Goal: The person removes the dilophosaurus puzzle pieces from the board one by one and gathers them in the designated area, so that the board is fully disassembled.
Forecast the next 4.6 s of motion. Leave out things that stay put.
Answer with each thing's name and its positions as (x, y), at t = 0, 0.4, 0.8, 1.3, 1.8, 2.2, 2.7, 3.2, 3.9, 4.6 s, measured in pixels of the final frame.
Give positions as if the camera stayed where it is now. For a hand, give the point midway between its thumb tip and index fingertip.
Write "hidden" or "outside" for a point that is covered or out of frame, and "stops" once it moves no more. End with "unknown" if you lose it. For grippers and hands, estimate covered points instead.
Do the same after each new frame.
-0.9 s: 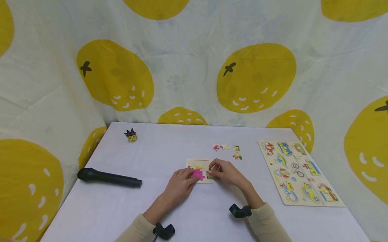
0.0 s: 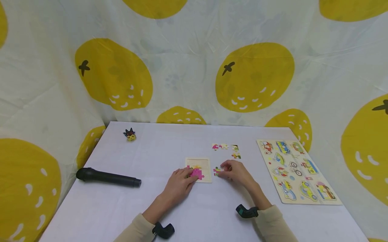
green and pink corner puzzle piece: (217, 171) (218, 172) (219, 172) (230, 167) (238, 165) stops
right hand: (224, 172) (223, 174) (225, 171) (237, 166) (245, 164) (246, 165) (246, 163) (230, 157) (208, 163) (203, 170)

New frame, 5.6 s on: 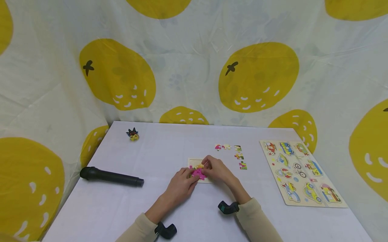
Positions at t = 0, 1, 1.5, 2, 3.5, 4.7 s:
yellow and pink puzzle piece: (200, 169) (210, 159) (223, 157) (229, 156) hidden (229, 156)
right hand: (206, 168) (217, 158) (230, 155) (236, 155) (222, 155) (199, 169)

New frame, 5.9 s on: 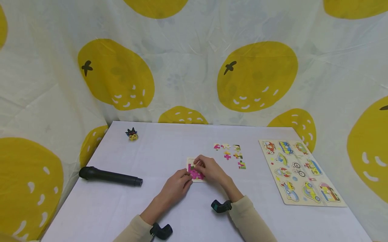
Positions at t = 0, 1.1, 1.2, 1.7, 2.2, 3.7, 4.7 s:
pink and dark green edge puzzle piece: (192, 167) (209, 155) (211, 154) (217, 155) stops
right hand: (198, 167) (217, 154) (219, 153) (225, 153) (226, 154) (208, 164) (204, 177)

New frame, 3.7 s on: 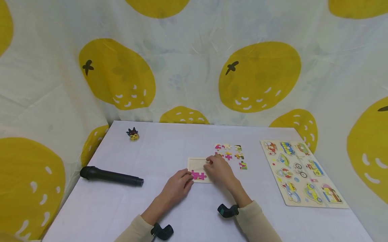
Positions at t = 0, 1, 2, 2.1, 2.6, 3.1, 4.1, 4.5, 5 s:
pink edge puzzle piece: (202, 177) (201, 176) (208, 169) (211, 167) (223, 163) (231, 164) stops
right hand: (210, 165) (205, 177) (215, 168) (218, 167) (230, 162) (238, 162) (234, 161) (219, 162) (204, 168)

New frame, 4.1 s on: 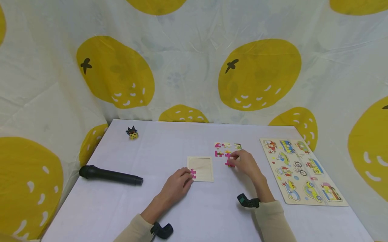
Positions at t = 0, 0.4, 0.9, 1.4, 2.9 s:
right hand: (233, 160) (219, 160) (204, 167) (198, 173) unknown

